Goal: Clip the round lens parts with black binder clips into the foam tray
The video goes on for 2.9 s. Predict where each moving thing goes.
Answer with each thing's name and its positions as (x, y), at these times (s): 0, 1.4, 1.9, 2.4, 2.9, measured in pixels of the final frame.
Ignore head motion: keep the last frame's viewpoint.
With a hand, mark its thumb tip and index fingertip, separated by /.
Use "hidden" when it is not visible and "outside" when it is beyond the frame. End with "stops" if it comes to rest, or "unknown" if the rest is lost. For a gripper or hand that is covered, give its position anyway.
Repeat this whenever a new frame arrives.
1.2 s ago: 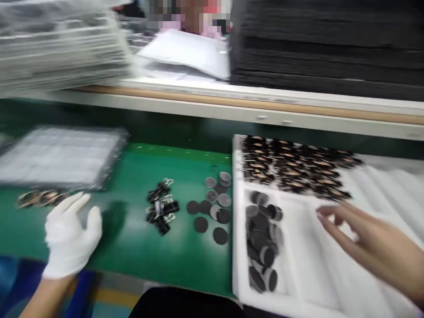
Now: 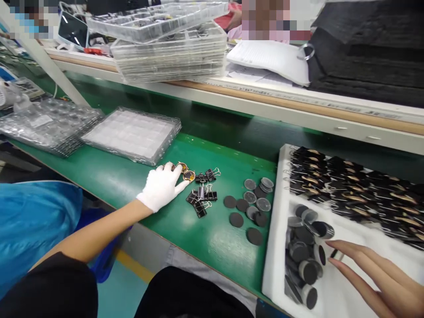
gold round lens case: hidden (277, 196) (293, 200) (283, 211) (279, 208)
gold round lens case: (189, 176) (181, 161) stops
gold round lens case: (181, 168) (170, 165) stops
black round disc: (321, 229) (280, 200) (293, 203) (283, 213) (280, 212)
black binder clip: hidden (218, 177) (211, 176) (294, 198) (278, 197)
left hand: (187, 181)/(180, 167) (285, 209)/(285, 195) (225, 173)/(212, 170) (285, 196)/(268, 195) (273, 208)/(250, 192)
right hand: (334, 268)/(322, 245) (289, 200)/(285, 197) (300, 202)/(296, 198) (292, 217)/(284, 208) (282, 216)/(279, 210)

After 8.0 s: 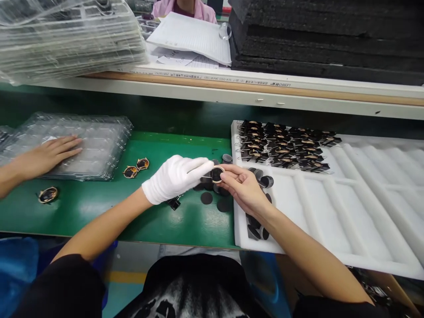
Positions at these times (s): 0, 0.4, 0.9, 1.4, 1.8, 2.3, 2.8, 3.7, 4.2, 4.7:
gold round lens case: (217, 175) (218, 179) (223, 179) (230, 172) (225, 178) (223, 183) (222, 184) (237, 173) stops
black round disc: (217, 175) (218, 182) (222, 182) (225, 180) (227, 179) (227, 185) (225, 185) (238, 172) (237, 174) hidden
black binder clip: (207, 178) (207, 180) (213, 183) (232, 184) (225, 189) hidden hidden hidden hidden hidden
black binder clip: hidden hidden (180, 187) (170, 178) (180, 165) (215, 175) (217, 174) (222, 170) stops
left hand: (199, 178)/(211, 165) (205, 179)/(194, 190) (185, 167)/(186, 167) (168, 180)/(178, 174) (180, 161)/(176, 163) (211, 179)/(189, 178) (212, 171)/(194, 174) (220, 165)/(207, 182) (226, 165)/(211, 185) (224, 163)/(212, 184)
right hand: (219, 173)/(216, 168) (214, 180)/(214, 173) (218, 182)/(221, 171) (227, 169)/(228, 172) (221, 177)/(217, 175) (219, 190)/(215, 182) (219, 187)/(215, 183) (234, 172)/(235, 166) (234, 178)/(232, 172) (241, 171)/(237, 163)

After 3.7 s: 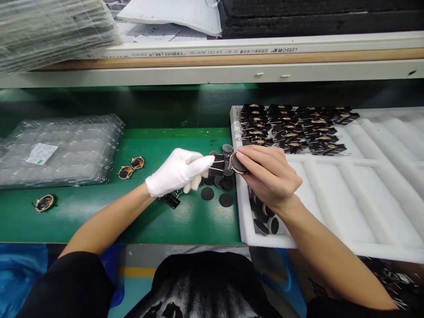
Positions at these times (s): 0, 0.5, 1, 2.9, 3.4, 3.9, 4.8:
gold round lens case: (238, 163) (237, 166) (238, 163) outside (335, 126) stops
gold round lens case: (137, 163) (137, 163) (137, 163) (137, 163) (137, 163) (139, 164) (196, 156)
black round disc: hidden hidden hidden hidden hidden (267, 174) (212, 153)
black binder clip: hidden hidden hidden (372, 111) (360, 122) stops
black binder clip: (219, 163) (223, 163) (223, 163) (347, 117) (344, 126) stops
right hand: (234, 163)/(234, 157) (234, 169)/(232, 163) (241, 161)/(235, 152) (358, 115)/(349, 112) (354, 116)/(351, 112) (277, 200)/(268, 189) (213, 148)/(213, 160)

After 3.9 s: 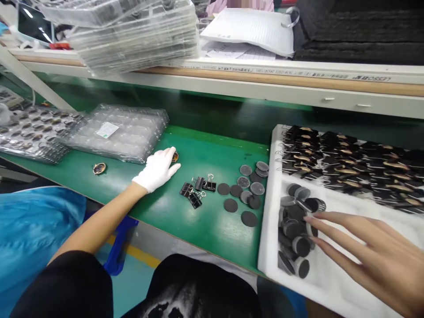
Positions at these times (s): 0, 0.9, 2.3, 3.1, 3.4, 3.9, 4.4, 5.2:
gold round lens case: (174, 156) (232, 163) (246, 174) (246, 177) (241, 192) (251, 187) (256, 177) (261, 166)
black round disc: (311, 205) (250, 166) (248, 174) (246, 177) (241, 193) (250, 190) (257, 178) (261, 168)
black binder clip: (200, 184) hidden hidden (198, 171) (236, 172) (245, 176) (243, 166) (248, 169)
left hand: (177, 164)/(174, 149) (232, 166)/(245, 141) (217, 190)/(198, 172) (200, 166)/(203, 162) (240, 163)/(235, 154) (238, 181)/(213, 181) (238, 173)/(213, 176) (242, 173)/(224, 186)
right hand: (319, 238)/(307, 222) (254, 161)/(250, 172) (250, 169)/(249, 168) (250, 174)/(244, 172) (246, 192)/(241, 187) (246, 191)/(243, 187) (263, 173)/(257, 171) (266, 164)/(261, 162)

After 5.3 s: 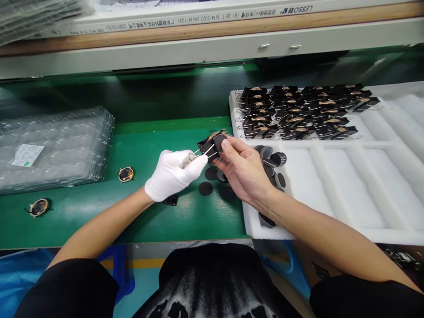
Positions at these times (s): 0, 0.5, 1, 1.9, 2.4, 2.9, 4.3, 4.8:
gold round lens case: (219, 143) (234, 138) (209, 161) (207, 171) (223, 158) (210, 166) (228, 167) (228, 169)
black round disc: (221, 145) (215, 153) (209, 161) (208, 171) (225, 159) (212, 165) (229, 168) (230, 172)
black binder clip: (209, 151) (235, 150) (215, 174) hidden hidden hidden (241, 162) (241, 166)
black binder clip: (182, 175) (182, 175) (179, 160) (199, 153) (205, 157) (185, 149) (212, 169) (215, 173)
left hand: (205, 157)/(193, 176) (191, 166)/(170, 166) (181, 141)/(166, 154) (200, 161)/(174, 164) (201, 161)/(181, 169) (186, 143)/(176, 158) (208, 175)/(182, 179) (211, 182)/(187, 185)
right hand: (220, 140)/(218, 139) (234, 122)/(233, 135) (201, 157)/(202, 160) (200, 173)/(195, 167) (216, 164)/(216, 160) (206, 167)/(204, 167) (223, 175)/(222, 166) (224, 178)/(220, 172)

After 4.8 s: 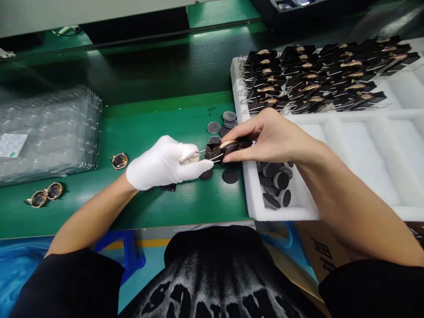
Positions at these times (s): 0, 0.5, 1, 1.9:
gold round lens case: (229, 148) (237, 137) (227, 141) (345, 134)
black binder clip: (214, 153) (219, 140) (217, 144) (315, 141)
left hand: (209, 164)/(183, 168) (203, 139)/(196, 156) (214, 147)/(203, 172) (209, 188)/(218, 163)
right hand: (224, 158)/(220, 152) (223, 134)/(219, 134) (224, 147)/(223, 158) (348, 143)/(324, 133)

